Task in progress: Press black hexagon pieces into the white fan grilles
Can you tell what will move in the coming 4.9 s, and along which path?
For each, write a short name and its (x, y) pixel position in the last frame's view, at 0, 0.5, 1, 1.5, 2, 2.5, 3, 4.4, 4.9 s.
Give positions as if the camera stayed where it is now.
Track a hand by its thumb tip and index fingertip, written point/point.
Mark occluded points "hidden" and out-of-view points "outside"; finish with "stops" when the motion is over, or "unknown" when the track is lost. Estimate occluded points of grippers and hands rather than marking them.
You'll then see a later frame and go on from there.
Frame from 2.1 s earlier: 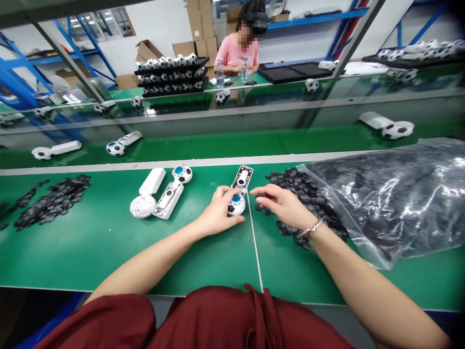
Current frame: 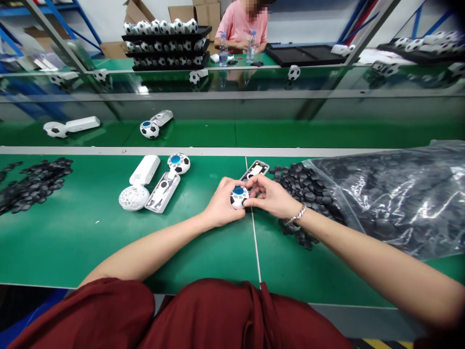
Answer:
soccer-ball fan with blue center: (247, 185) (245, 186) (241, 182) (240, 182) (232, 197) (227, 197) (228, 195) (232, 198) (229, 194)
black hexagon piece: hidden hidden (265, 204) (261, 190) (236, 191) (220, 197) (222, 194) (218, 196) (216, 192)
left hand: (243, 209)/(247, 187) (241, 209)/(243, 185) (232, 199)/(227, 175) (227, 194)/(224, 172) (213, 200)/(222, 176) (219, 203)/(222, 176) (220, 198)/(223, 176) (218, 198)/(222, 176) (217, 194)/(218, 174)
right hand: (244, 204)/(248, 189) (248, 200)/(249, 188) (268, 206)/(264, 206) (264, 192)/(259, 192) (241, 193)/(241, 194) (223, 197)/(222, 199) (224, 193)/(225, 194) (218, 196)/(219, 179) (215, 193)/(215, 176)

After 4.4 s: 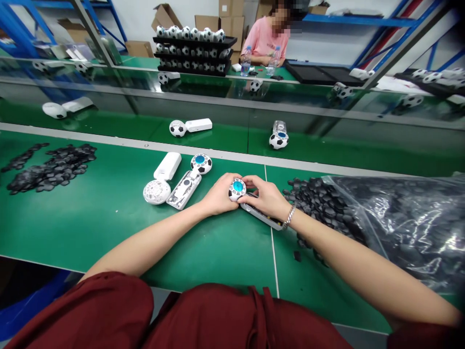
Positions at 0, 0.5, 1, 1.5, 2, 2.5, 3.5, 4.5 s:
soccer-ball fan with blue center: (252, 204) (249, 198) (247, 211) (246, 209) (255, 212) (237, 189) (246, 206) (259, 210)
left hand: (237, 202)/(244, 181) (236, 198)/(240, 178) (241, 210)/(241, 191) (242, 209)/(241, 191) (265, 235)/(265, 184) (238, 185)/(243, 179) (259, 202)/(258, 172) (281, 202)/(281, 203)
right hand: (239, 200)/(241, 183) (236, 197)/(237, 180) (239, 209)/(237, 191) (238, 207)/(239, 192) (248, 225)/(240, 200) (293, 194)/(293, 189) (293, 197)/(289, 194) (284, 203)/(280, 198)

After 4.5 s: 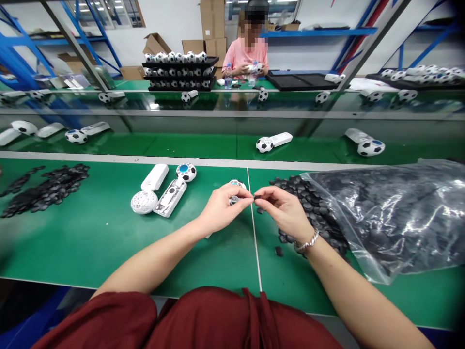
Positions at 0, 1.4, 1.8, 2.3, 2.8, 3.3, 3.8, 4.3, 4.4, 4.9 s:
black hexagon piece: (256, 198) (258, 195) (259, 194) (246, 204) (251, 210) (242, 204) (238, 203) (237, 202) (238, 202) hidden
left hand: (252, 200)/(253, 201) (243, 188)/(243, 189) (232, 195)/(234, 181) (234, 203)/(237, 180) (235, 203)/(237, 180) (237, 214)/(237, 179) (238, 212)/(236, 180) (235, 212)/(235, 180) stops
right hand: (256, 201)/(254, 197) (257, 199)/(256, 193) (258, 196)/(258, 194) (248, 204)/(248, 205) (260, 214)/(254, 218) (245, 206)/(242, 207) (241, 203)/(240, 203) (240, 202)/(240, 203) (241, 202)/(242, 202) (239, 201)/(238, 185)

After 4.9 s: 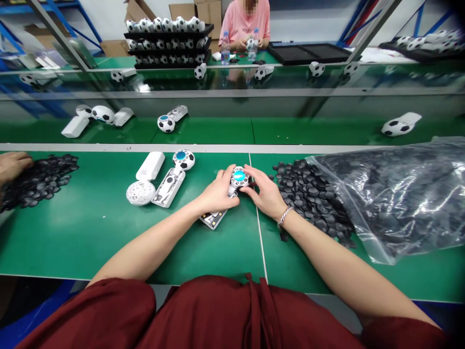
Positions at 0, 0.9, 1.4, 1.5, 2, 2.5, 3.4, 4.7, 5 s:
soccer-ball fan with blue center: (227, 197) (225, 201) (221, 194) (220, 192) (236, 210) (240, 195) hidden (312, 113) (425, 110)
right hand: (242, 188)/(241, 171) (239, 188)/(238, 168) (245, 179)/(245, 165) (248, 181)/(248, 171) (230, 223)/(228, 199) (233, 226)/(231, 199) (259, 246)/(234, 214) (306, 118)/(307, 123) (288, 147)/(282, 141)

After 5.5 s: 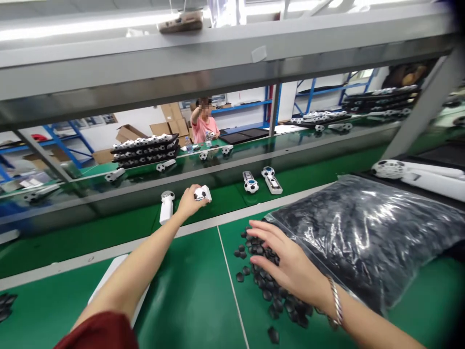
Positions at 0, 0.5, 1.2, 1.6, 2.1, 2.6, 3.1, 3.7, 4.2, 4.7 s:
white fan with bare grille: (202, 194) (196, 310) (185, 302) (191, 293) (192, 299) (184, 308) (184, 306) (189, 301) (189, 286) (190, 284)
black hexagon piece: hidden hidden hidden (239, 269) (229, 283) (216, 295) (222, 290) (222, 287) (213, 288) (213, 285)
black hexagon piece: hidden hidden hidden hidden hidden hidden hidden hidden (246, 270) (230, 281)
left hand: (208, 201)/(202, 190) (200, 321)/(187, 284) (202, 284)/(207, 249) (221, 297)/(215, 251) (223, 297)/(217, 254) (226, 295)/(217, 256) (226, 295)/(218, 259) (226, 293)/(220, 260) (203, 283)/(222, 257) (202, 284)/(222, 257)
right hand: (256, 254)/(247, 232) (221, 293)/(221, 269) (243, 268)/(241, 266) (241, 277)/(239, 276) (235, 284)/(230, 285) (224, 299)/(218, 303) (226, 287)/(225, 288) (226, 286)/(230, 272) (249, 273)/(247, 270) (234, 282)/(230, 283)

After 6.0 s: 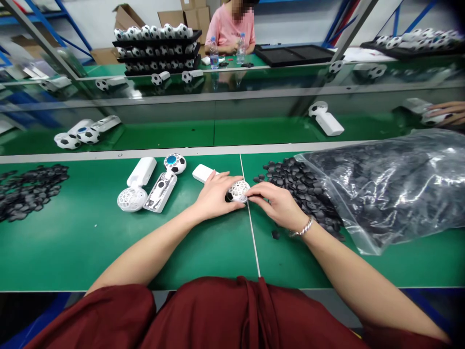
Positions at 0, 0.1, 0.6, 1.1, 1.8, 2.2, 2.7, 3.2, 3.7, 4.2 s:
white fan with bare grille: (222, 184) (222, 184) (222, 184) (222, 184) (223, 183) (224, 182) (228, 183) (232, 181) stops
black hexagon piece: (247, 196) (249, 195) (242, 199) (243, 199) (239, 200) (238, 201) (235, 202) (231, 201) (229, 199) hidden
black hexagon piece: hidden hidden hidden hidden hidden hidden hidden hidden (253, 175) (243, 185)
left hand: (243, 206)/(244, 179) (244, 207)/(245, 179) (246, 204)/(244, 180) (245, 203)/(243, 180) (242, 208)/(244, 179) (243, 206)/(244, 181) (241, 209)/(246, 182) (239, 207)/(247, 183) (244, 205)/(247, 183) (245, 192)/(244, 194)
right hand: (252, 197)/(245, 197) (253, 195)/(249, 194) (245, 199)/(247, 200) (243, 199)/(249, 199) (240, 202)/(248, 193) (240, 201)/(241, 186) (259, 178)/(257, 176) (251, 180)/(256, 180) (254, 174)/(255, 178) (247, 186)/(239, 178)

